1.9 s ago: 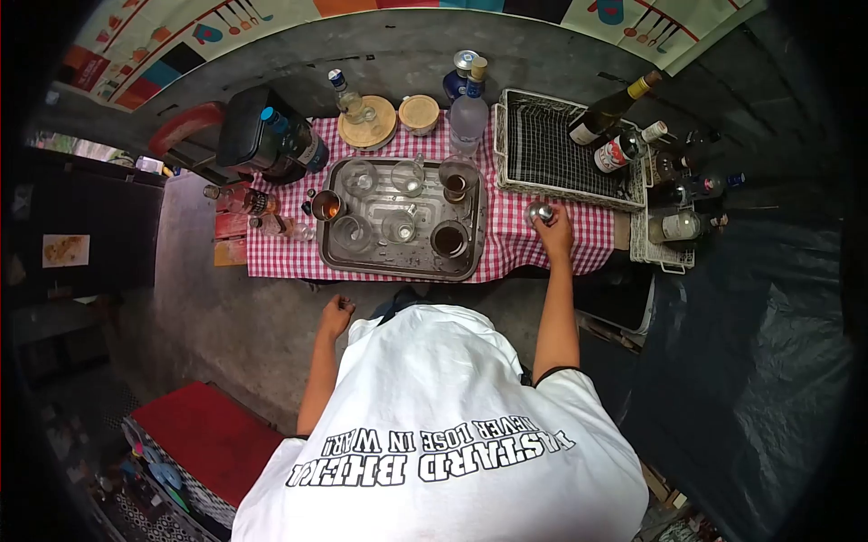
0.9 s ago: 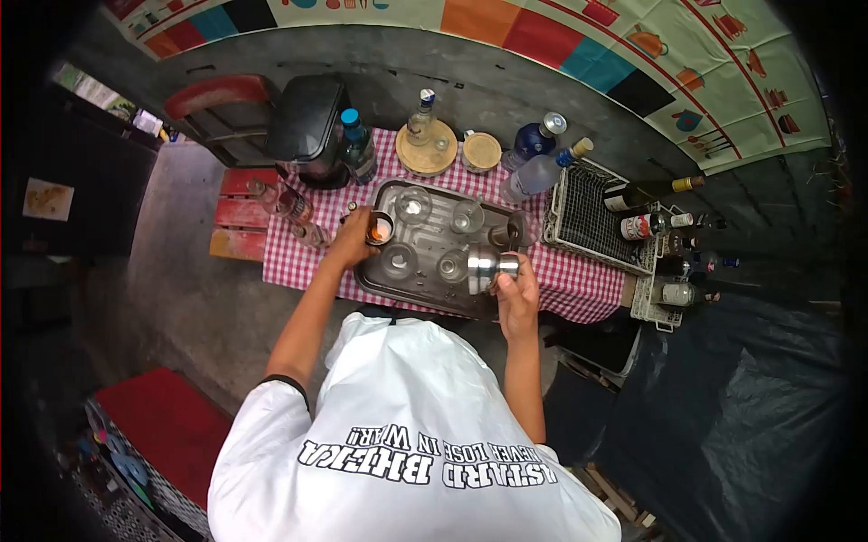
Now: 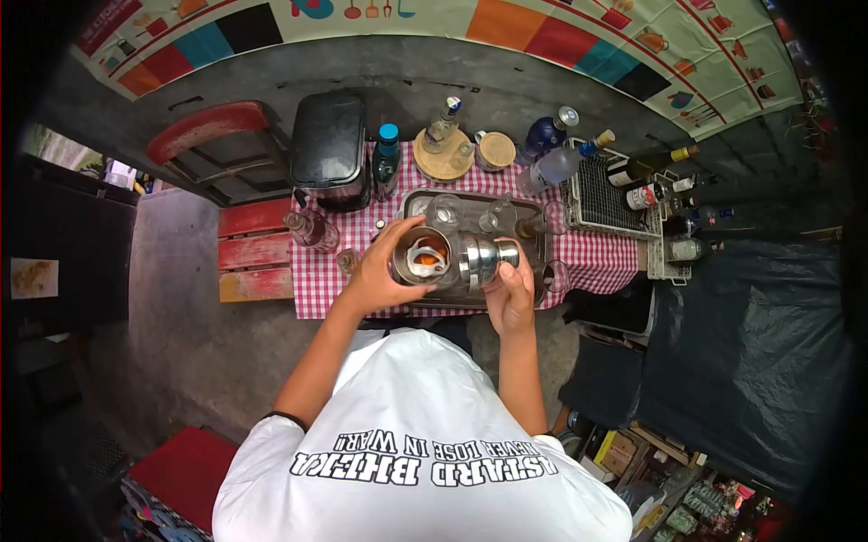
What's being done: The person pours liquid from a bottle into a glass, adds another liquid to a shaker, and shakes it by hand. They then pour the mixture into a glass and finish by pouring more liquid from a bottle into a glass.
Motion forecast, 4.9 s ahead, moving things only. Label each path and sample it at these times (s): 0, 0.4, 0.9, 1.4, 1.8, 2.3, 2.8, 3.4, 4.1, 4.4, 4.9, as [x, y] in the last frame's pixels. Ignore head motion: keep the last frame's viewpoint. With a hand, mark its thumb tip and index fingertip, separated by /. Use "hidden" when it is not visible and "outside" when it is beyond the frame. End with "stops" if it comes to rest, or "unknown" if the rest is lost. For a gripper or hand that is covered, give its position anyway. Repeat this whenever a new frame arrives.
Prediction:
steel cocktail shaker cup: [420, 256] [394, 266] [389, 269] [392, 259] [405, 253] [447, 238] [567, 255] [643, 309] [657, 314] [659, 333] [652, 318]
steel shaker strainer lid: [477, 260] [433, 256] [404, 256] [414, 232] [432, 227] [476, 207] [577, 227] [646, 286] [661, 295] [662, 316] [659, 303]
small steel shaker cap: [507, 253] [471, 242] [440, 230] [448, 207] [466, 203] [505, 180] [581, 198] [644, 267] [663, 276] [663, 301] [659, 288]
left hand: [430, 288]/[421, 216] [413, 311]/[387, 221] [416, 307]/[390, 221] [424, 288]/[393, 198] [434, 284]/[408, 187] [490, 275]/[461, 167] [585, 282]/[557, 178] [673, 320]/[678, 271] [685, 328]/[685, 273] [683, 366]/[692, 303] [677, 335]/[689, 275]
right hand: [502, 263]/[495, 240] [467, 263]/[465, 223] [423, 268]/[432, 215] [404, 289]/[430, 185] [416, 286]/[447, 181] [474, 307]/[521, 147] [551, 291]/[583, 203] [607, 327]/[644, 259] [620, 326]/[667, 273] [623, 351]/[655, 286] [617, 330]/[662, 271]

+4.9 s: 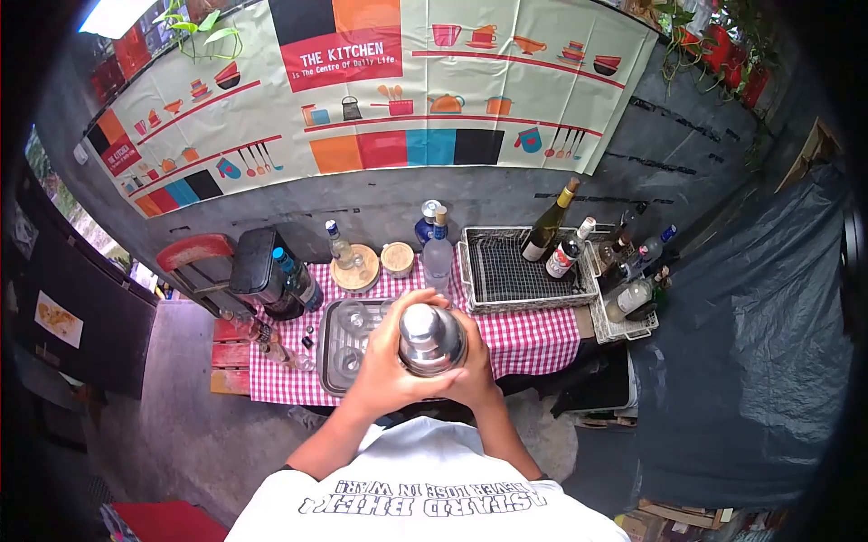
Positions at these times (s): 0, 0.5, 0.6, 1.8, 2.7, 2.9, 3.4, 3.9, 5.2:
steel cocktail shaker cup: [434, 359] [430, 359] [425, 360] [316, 320] [319, 328] [345, 328] [414, 342] [406, 348] [321, 336]
steel shaker strainer lid: [429, 340] [415, 334] [410, 334] [335, 294] [328, 312] [362, 313] [434, 329] [414, 333] [330, 324]
small steel shaker cap: [420, 324] [405, 317] [400, 317] [348, 278] [337, 301] [376, 301] [399, 312] [421, 322] [338, 311]
left hand: [457, 371]/[433, 298] [433, 368]/[436, 312] [422, 371]/[433, 313] [329, 344]/[313, 290] [338, 352]/[329, 303] [355, 356]/[347, 307] [412, 365]/[400, 321] [417, 373]/[401, 331] [334, 364]/[326, 319]
right hand: [406, 378]/[445, 310] [402, 384]/[433, 315] [397, 385]/[425, 315] [315, 319]/[349, 267] [299, 333]/[308, 289] [329, 336]/[358, 293] [448, 331]/[448, 320] [393, 358]/[411, 311] [308, 342]/[325, 301]

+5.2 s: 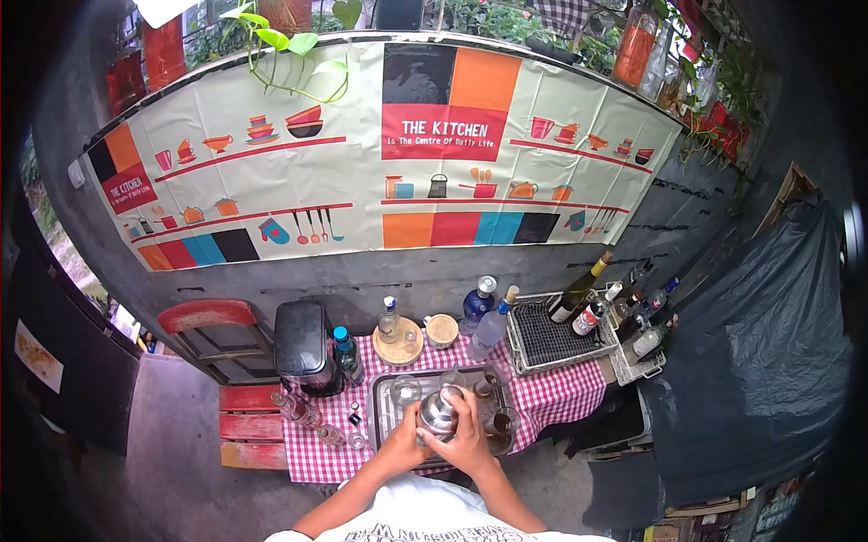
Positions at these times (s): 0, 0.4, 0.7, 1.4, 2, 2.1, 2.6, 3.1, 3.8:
steel cocktail shaker cup: [433, 421] [444, 421] [476, 417] [512, 422] [492, 421] [490, 422] [468, 423] [482, 408] [517, 403]
steel shaker strainer lid: [441, 409] [472, 395] [492, 400] [515, 409] [503, 398] [499, 400] [495, 400] [493, 395] [524, 387]
small steel shaker cap: [449, 396] [488, 382] [497, 387] [519, 397] [515, 393] [515, 393] [511, 389] [503, 384] [531, 375]
left hand: [440, 445]/[425, 403] [450, 446]/[432, 403] [485, 438]/[470, 404] [518, 439]/[496, 396] [500, 450]/[489, 407] [494, 451]/[485, 408] [469, 451]/[458, 402] [500, 434]/[468, 383] [527, 416]/[496, 377]
right hand: [423, 430]/[451, 390] [463, 406]/[489, 373] [498, 397]/[486, 391] [503, 434]/[526, 396] [511, 397]/[499, 385] [506, 400]/[488, 392] [476, 415]/[516, 380] [471, 422]/[506, 385] [517, 410]/[537, 376]

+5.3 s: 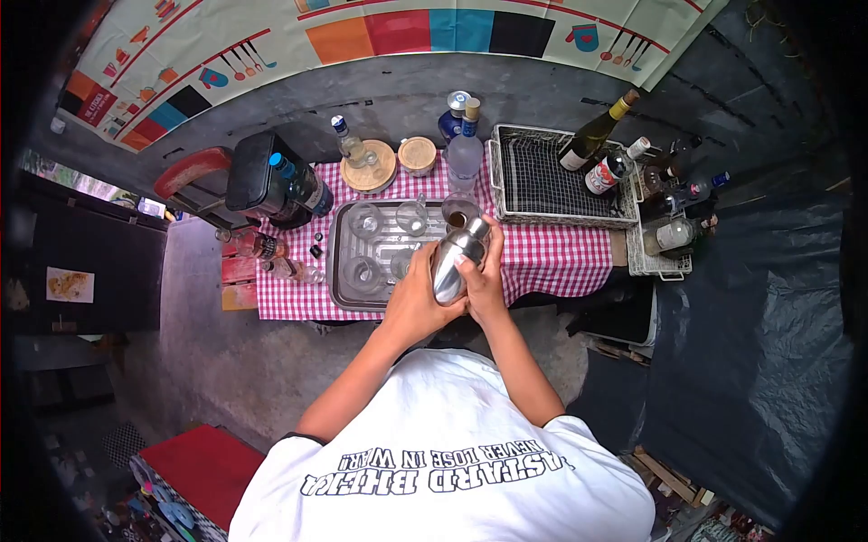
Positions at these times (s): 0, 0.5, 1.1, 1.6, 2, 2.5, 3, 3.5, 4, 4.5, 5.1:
steel cocktail shaker cup: [450, 275] [443, 262] [453, 272] [447, 273] [429, 263] [441, 280] [386, 267] [336, 255] [377, 269] [342, 259] [415, 267]
steel shaker strainer lid: [465, 244] [456, 236] [467, 243] [468, 238] [441, 245] [462, 266] [420, 245] [370, 233] [401, 261] [352, 238] [433, 253]
small steel shaker cap: [477, 228] [467, 214] [475, 218] [481, 220] [449, 228] [446, 230] [442, 232] [391, 220] [374, 221] [360, 221] [406, 222]
left hand: [463, 303]/[431, 245] [465, 290]/[431, 218] [455, 311]/[433, 249] [441, 312]/[430, 247] [428, 295]/[419, 227] [418, 310]/[423, 266] [373, 299]/[376, 247] [328, 292]/[313, 243] [345, 305]/[348, 258] [352, 287]/[344, 226] [412, 296]/[398, 249]
right hand: [457, 258]/[481, 219] [433, 275]/[465, 210] [478, 242]/[467, 229] [452, 258]/[484, 209] [416, 279]/[442, 226] [480, 262]/[461, 251] [396, 260]/[457, 224] [351, 250]/[410, 213] [422, 258]/[423, 245] [326, 264]/[345, 224] [453, 243]/[431, 238]

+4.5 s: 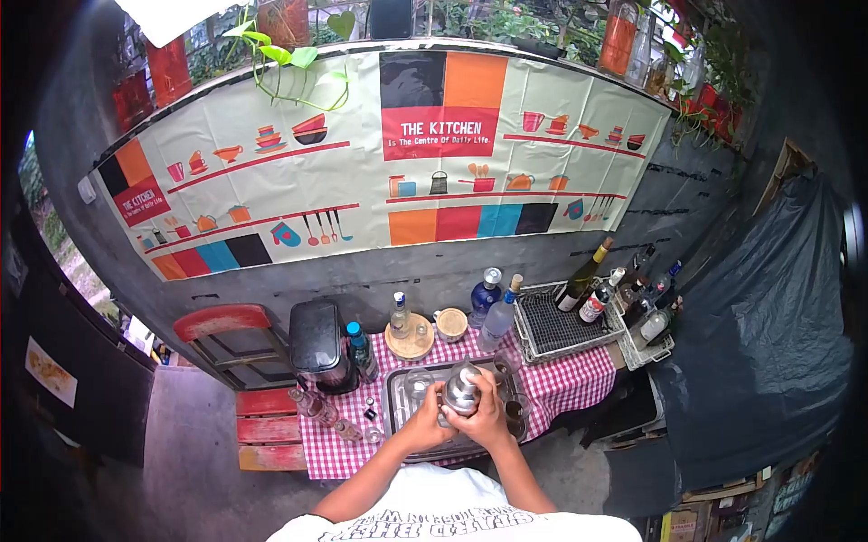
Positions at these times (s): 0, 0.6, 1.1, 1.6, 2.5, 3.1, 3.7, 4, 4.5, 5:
steel cocktail shaker cup: [456, 405] [504, 403] [520, 395] [498, 416] [472, 417] [503, 415] [523, 416] [527, 411] stops
steel shaker strainer lid: [462, 388] [515, 389] [526, 375] [494, 401] [480, 402] [507, 403] [525, 402] [528, 398] stops
small steel shaker cap: [468, 374] [508, 368] [540, 363] [501, 389] [487, 390] [515, 391] [551, 379] [561, 374] stops
left hand: [458, 428]/[445, 382] [515, 420]/[499, 389] [530, 416]/[502, 378] [520, 425]/[479, 392] [487, 431]/[466, 388] [518, 428]/[494, 389] [538, 424]/[511, 386] [546, 420]/[514, 383] stops
right hand: [445, 410]/[471, 375] [521, 381]/[503, 382] [518, 401]/[535, 357] [537, 409]/[520, 374] [520, 385]/[518, 379] [530, 387]/[520, 382] [534, 399]/[532, 381] [540, 390]/[545, 375] [542, 384]/[548, 371] [541, 379]/[545, 369]

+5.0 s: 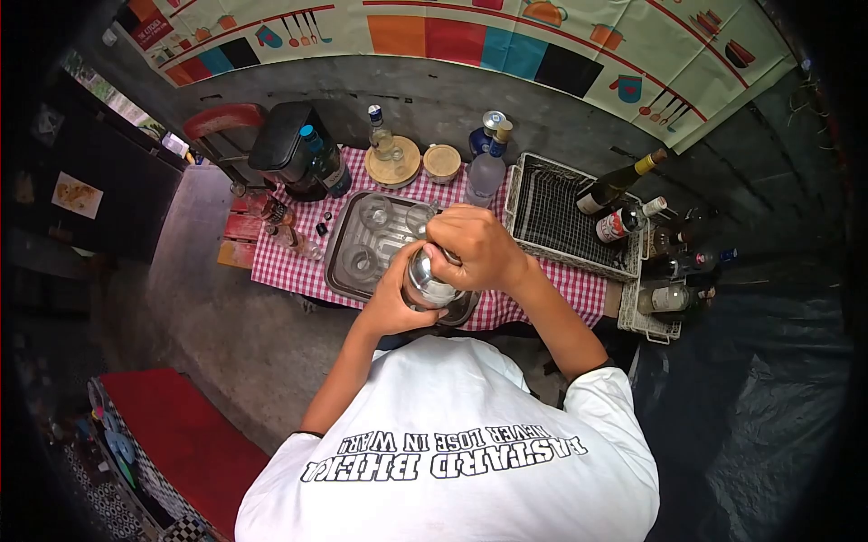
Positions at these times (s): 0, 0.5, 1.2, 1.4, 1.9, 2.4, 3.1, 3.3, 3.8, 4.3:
steel cocktail shaker cup: [425, 287] [422, 284] [413, 284] [409, 289] [434, 281] [458, 274] [443, 250] [448, 247] [478, 251] [484, 255]
steel shaker strainer lid: [434, 271] [433, 269] [424, 261] [419, 265] [444, 258] [468, 251] [463, 220] [462, 219] [482, 231] [480, 240]
small steel shaker cap: [448, 255] [448, 252] [517, 255] [530, 274] [533, 272] [545, 262] hidden hidden hidden hidden
left hand: [441, 314]/[427, 242] [439, 313]/[427, 241] [431, 311]/[414, 243] [427, 313]/[410, 248] unknown
right hand: [429, 254]/[444, 245] [430, 249]/[445, 244] [518, 237]/[510, 247] [521, 264]/[528, 265] [524, 278]/[542, 259] [478, 300]/[506, 237] [424, 250]/[482, 201] [433, 250]/[478, 199] [465, 257]/[491, 213] [467, 264]/[485, 218]

